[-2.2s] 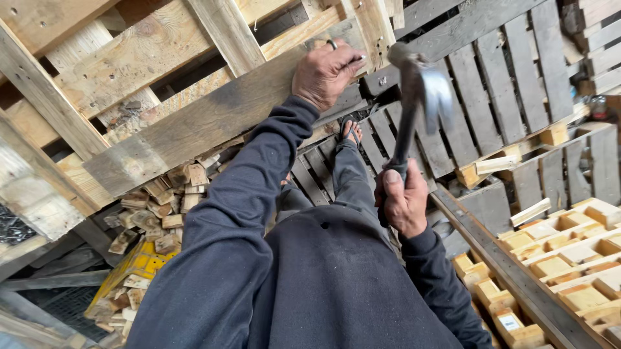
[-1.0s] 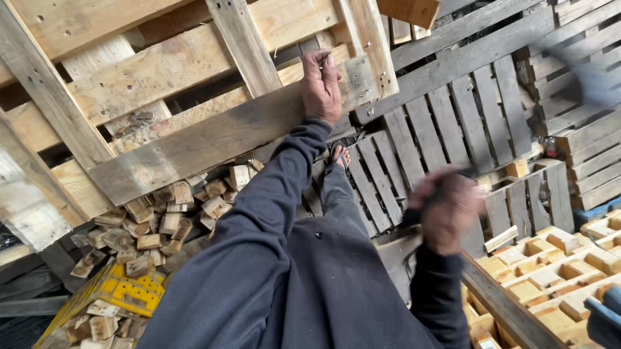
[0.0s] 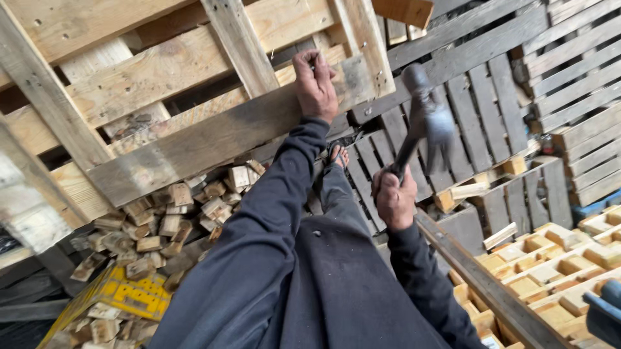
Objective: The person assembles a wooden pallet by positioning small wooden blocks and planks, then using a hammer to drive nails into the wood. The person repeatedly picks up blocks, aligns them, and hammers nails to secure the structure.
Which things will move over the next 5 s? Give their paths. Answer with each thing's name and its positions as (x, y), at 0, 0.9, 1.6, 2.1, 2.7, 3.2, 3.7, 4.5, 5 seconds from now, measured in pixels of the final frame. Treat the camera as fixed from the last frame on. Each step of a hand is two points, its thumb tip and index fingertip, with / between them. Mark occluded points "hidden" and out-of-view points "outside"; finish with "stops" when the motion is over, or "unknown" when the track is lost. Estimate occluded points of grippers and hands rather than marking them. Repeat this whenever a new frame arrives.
claw hammer with black grip: (415, 134) (380, 81) (376, 130) (378, 131) (375, 125) (391, 124) (419, 124) (582, 152) (572, 191)
handful of steel nails: (312, 64) hidden (307, 82) (313, 127) (316, 74) (341, 80) (318, 70) (281, 53) hidden
left hand: (319, 58)/(321, 58) (337, 108)/(323, 102) (293, 67)/(310, 71) (313, 101)/(325, 95) (331, 74)/(330, 81) (348, 83)/(344, 74) (293, 54)/(290, 52) stops
right hand: (388, 167)/(383, 176) (387, 86)/(394, 108) (370, 164)/(367, 175) (372, 164)/(373, 173) (365, 168)/(369, 168) (377, 171)/(381, 175) (382, 159)/(382, 161) outside/(572, 160) (533, 208)/(474, 163)

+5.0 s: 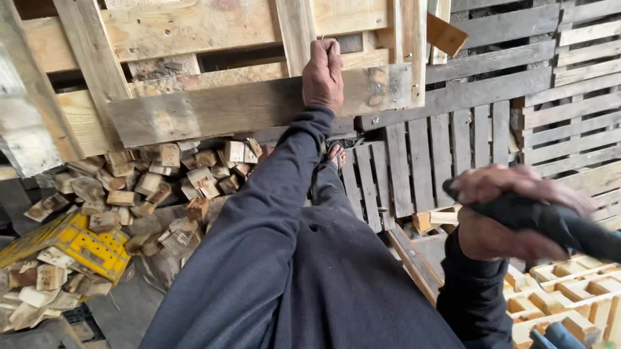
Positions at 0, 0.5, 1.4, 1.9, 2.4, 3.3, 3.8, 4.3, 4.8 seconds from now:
claw hammer with black grip: (568, 228) (392, 120) (295, 190) (331, 108) hidden hidden hidden hidden hidden
left hand: (335, 50)/(334, 49) (337, 47)/(333, 36) (234, 108)/(207, 75) (275, 116)/(258, 60) (268, 124)/(248, 72) (263, 131)/(235, 100) (263, 129)/(240, 101) unknown
right hand: (533, 236)/(488, 188) (387, 156)/(382, 166) (299, 221)/(306, 222) (340, 153)/(357, 156) (353, 88)/(353, 82) (290, 124)/(289, 103) (295, 122)/(285, 107) (296, 128)/(293, 104) (306, 157)/(308, 119)

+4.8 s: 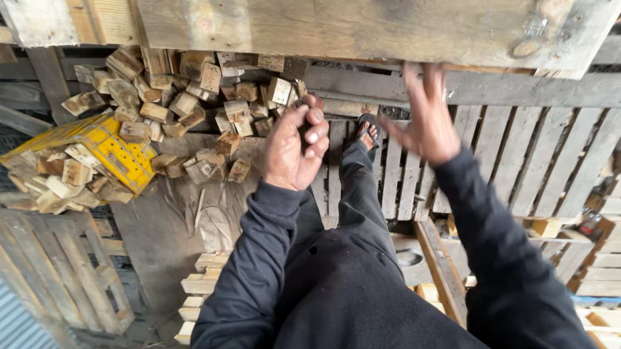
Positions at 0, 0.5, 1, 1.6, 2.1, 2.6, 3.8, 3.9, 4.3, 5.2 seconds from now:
claw hammer with black grip: hidden hidden outside (434, 157) (423, 139) (571, 318) (492, 121) outside (477, 117) (421, 120)
handful of steel nails: (309, 124) (347, 127) (355, 80) (365, 21) (380, 41) outside hidden hidden hidden hidden
left hand: (301, 104)/(310, 98) (339, 101)/(342, 99) (338, 91)/(352, 86) (391, 33)/(391, 25) (388, 50)/(388, 38) outside outside outside outside outside

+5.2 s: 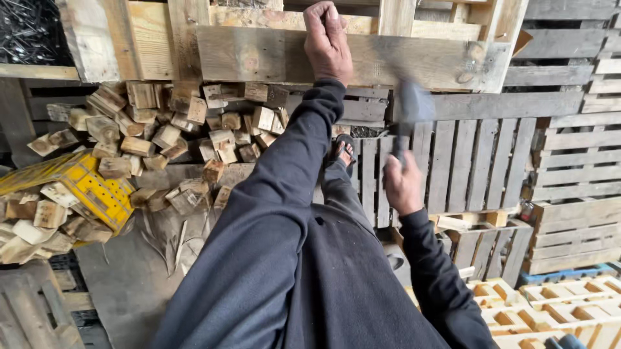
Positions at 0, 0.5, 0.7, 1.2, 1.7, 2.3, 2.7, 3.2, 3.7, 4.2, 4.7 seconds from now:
claw hammer with black grip: (404, 126) (414, 106) (416, 70) (413, 95) (401, 112) (391, 116) (389, 118) (407, 119) (390, 114) (390, 104) (397, 107)
handful of steel nails: hidden hidden hidden hidden (329, 96) (330, 95) (333, 76) (348, 44) (354, 54) hidden hidden
left hand: (333, 15)/(334, 14) (343, 84)/(333, 53) (337, 82)/(334, 55) (332, 56)/(325, 59) (333, 77)/(341, 70) (332, 79)/(327, 81) (327, 65)/(329, 71) (349, 50)/(349, 47) (354, 58)/(355, 52) outside outside
right hand: (397, 162)/(398, 161) (409, 140)/(407, 150) (414, 83)/(411, 102) (398, 135)/(397, 144) (390, 150)/(389, 159) (380, 149)/(381, 158) (377, 150)/(377, 159) (388, 155)/(389, 161) (381, 152)/(382, 157) (398, 137)/(401, 143) (403, 143)/(406, 153)

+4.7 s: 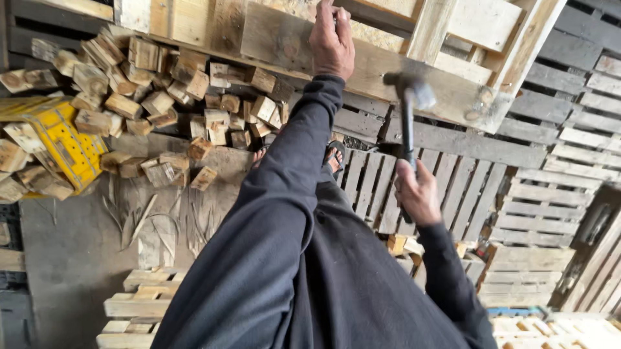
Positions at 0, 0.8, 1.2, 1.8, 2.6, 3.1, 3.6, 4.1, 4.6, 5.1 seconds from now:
claw hammer with black grip: (408, 131) (469, 151) (386, 137) outside (421, 35) stops
left hand: (341, 12)/outside (343, 11)/outside (354, 2)/outside (255, 18)/(239, 18) (275, 31)/(255, 12) (277, 65)/(267, 43) (270, 60)/(256, 51) (269, 61)/(249, 44) (257, 39)/(248, 44) (262, 38)/(257, 47)
right hand: (406, 164)/(405, 173) (417, 170)/(410, 167) (377, 164)/(368, 178) (390, 28)/(404, 17) (292, 81)/(301, 62) (293, 63)/(313, 77) (296, 68)/(306, 67) (302, 72)/(294, 66) (308, 70)/(294, 61) (300, 73)/(297, 66)

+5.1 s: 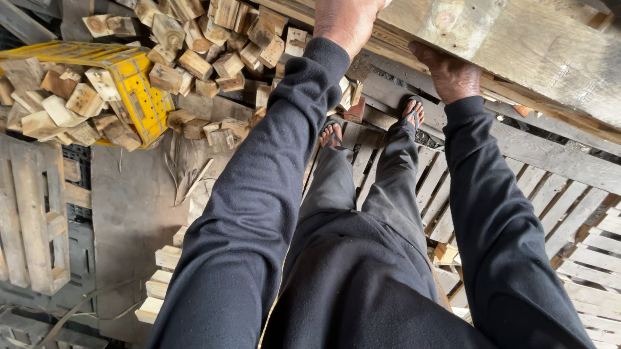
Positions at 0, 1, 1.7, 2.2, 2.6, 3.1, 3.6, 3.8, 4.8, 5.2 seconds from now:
claw hammer with black grip: outside outside outside outside outside outside outside outside (518, 52) (531, 37)
handful of steel nails: hidden hidden hidden hidden hidden hidden (338, 69) (367, 72) outside outside
left hand: outside/(374, 9) (382, 43)/(366, 22) (345, 14)/(369, 21) (343, 18)/(367, 22) (380, 23)/(364, 13) outside (331, 38)/(339, 35) (354, 51)/(364, 36) outside outside
right hand: (414, 49)/(413, 38) (413, 49)/(407, 36) (418, 49)/(408, 37) (414, 49)/(407, 33) (410, 45)/(411, 32) (414, 44)/(415, 36) (422, 122)/(432, 93) (574, 40)/(579, 15) (507, 122)/(505, 123) (525, 109)/(514, 107)

